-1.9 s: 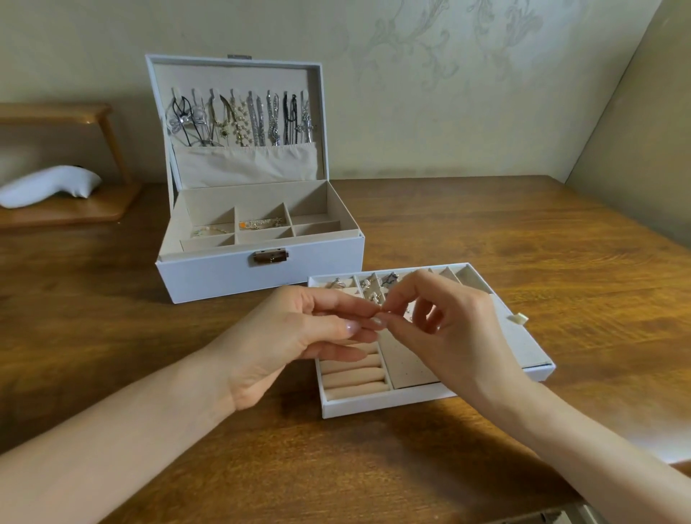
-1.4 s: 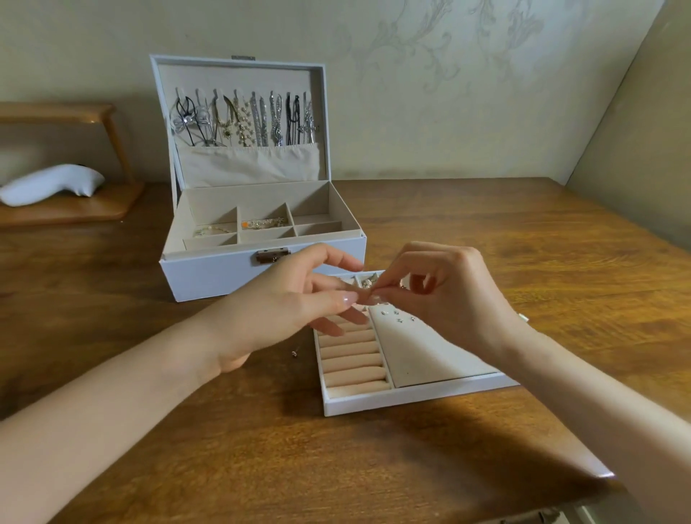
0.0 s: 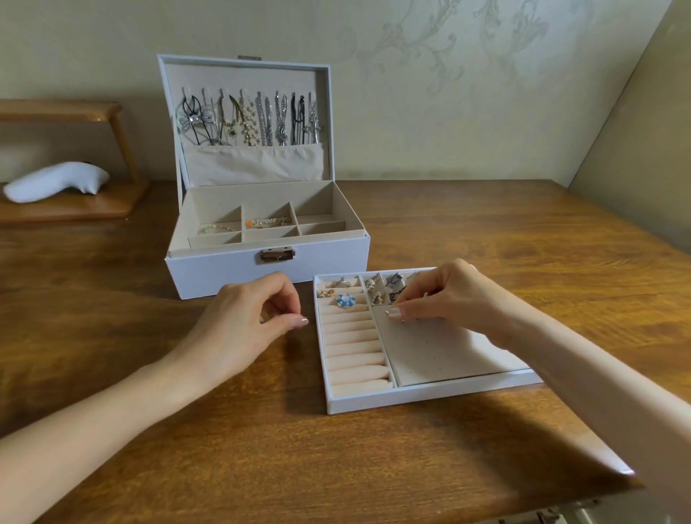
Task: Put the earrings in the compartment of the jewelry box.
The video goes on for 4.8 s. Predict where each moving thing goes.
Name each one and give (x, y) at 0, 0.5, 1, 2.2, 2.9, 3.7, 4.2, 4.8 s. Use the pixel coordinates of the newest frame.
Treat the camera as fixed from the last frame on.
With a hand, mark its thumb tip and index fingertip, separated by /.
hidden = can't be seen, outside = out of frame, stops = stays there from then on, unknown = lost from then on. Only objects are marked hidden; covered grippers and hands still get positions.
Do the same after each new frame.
small stud earring: hidden hidden (290, 325) (290, 324) hidden hidden (370, 300) (384, 292)
left hand: (309, 320)/(302, 313) (309, 318)/(310, 315) (303, 314)/(314, 311) (305, 315)/(315, 311) (367, 312)/(364, 308) (363, 315)/(367, 308) (366, 312)/(380, 304) (385, 298)/(408, 283)
right hand: (388, 311)/(394, 314) (387, 309)/(393, 313) (389, 310)/(396, 313) (389, 309)/(397, 314) (393, 311)/(392, 311) (384, 316)/(386, 315) (394, 299)/(396, 289) (385, 294)/(401, 293)

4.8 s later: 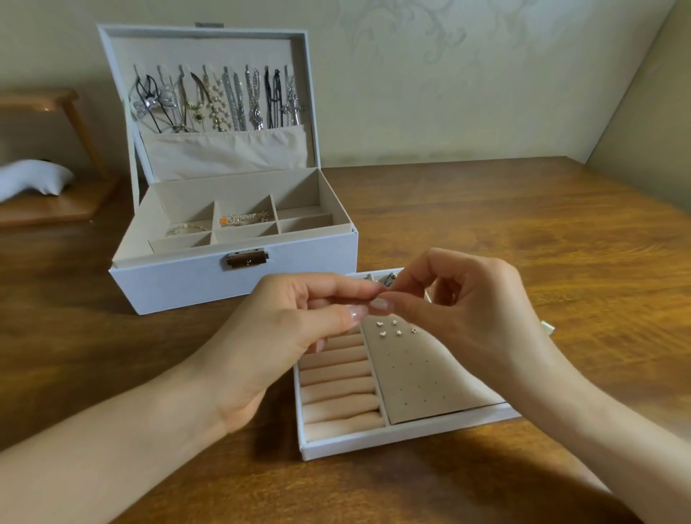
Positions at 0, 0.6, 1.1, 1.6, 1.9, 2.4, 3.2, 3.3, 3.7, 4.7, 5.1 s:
small stud earring: (368, 306) (395, 273) (406, 248) (420, 256) (430, 322) (424, 321) (427, 329) stops
white jewelry tray: (426, 351) (426, 351) (426, 351) (426, 351) (426, 351) (426, 351) (426, 351) (426, 351) (422, 349) (509, 355) (560, 328)
white jewelry box with lid: (231, 202) (231, 202) (231, 202) (231, 202) (231, 202) (231, 202) (231, 202) (231, 202) (231, 202) (233, 214) (223, 286)
left hand: (371, 311)/(400, 292) (390, 272)/(405, 266) (413, 251)/(415, 270) (418, 254)/(417, 262) (336, 267)/(348, 272) (309, 282)/(322, 285) (311, 314)/(294, 345) (312, 319)/(296, 350) (311, 327)/(299, 358) (221, 291)/(233, 261) (203, 416)/(214, 394)
right hand: (370, 308)/(391, 305) (403, 281)/(402, 274) (411, 259)/(414, 249) (424, 267)/(423, 259) (428, 326)/(429, 322) (426, 322)/(431, 320) (439, 336)/(434, 345) (489, 279)/(470, 279) (513, 301)/(507, 316) (538, 288)/(537, 294) (596, 264)/(599, 261)

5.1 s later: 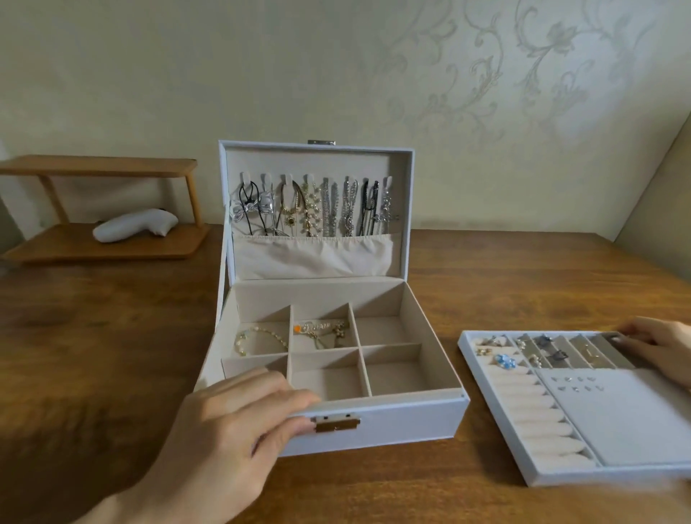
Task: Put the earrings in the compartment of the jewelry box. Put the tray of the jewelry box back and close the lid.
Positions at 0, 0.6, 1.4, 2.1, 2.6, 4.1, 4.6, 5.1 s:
white jewelry tray: (594, 397) (513, 270) (337, 333) (329, 344) (324, 355) (324, 355) hidden hidden
white jewelry box with lid: (327, 330) (321, 337) (321, 337) (321, 337) (321, 337) (349, 347) (349, 356) (346, 359)
left hand: (324, 428)/(325, 413) (290, 246)/(292, 245) (181, 436)/(230, 289) (205, 421)/(226, 315) (192, 421)/(205, 304) (219, 320)/(254, 267) (207, 357)/(266, 314) (281, 408)/(308, 335)
right hand: (625, 339)/(628, 336) (528, 236)/(529, 243) (402, 279)/(416, 291) (406, 283)/(413, 288) (416, 337)/(407, 304) (492, 325)/(466, 270) (477, 394)/(450, 345) (433, 398)/(416, 343)

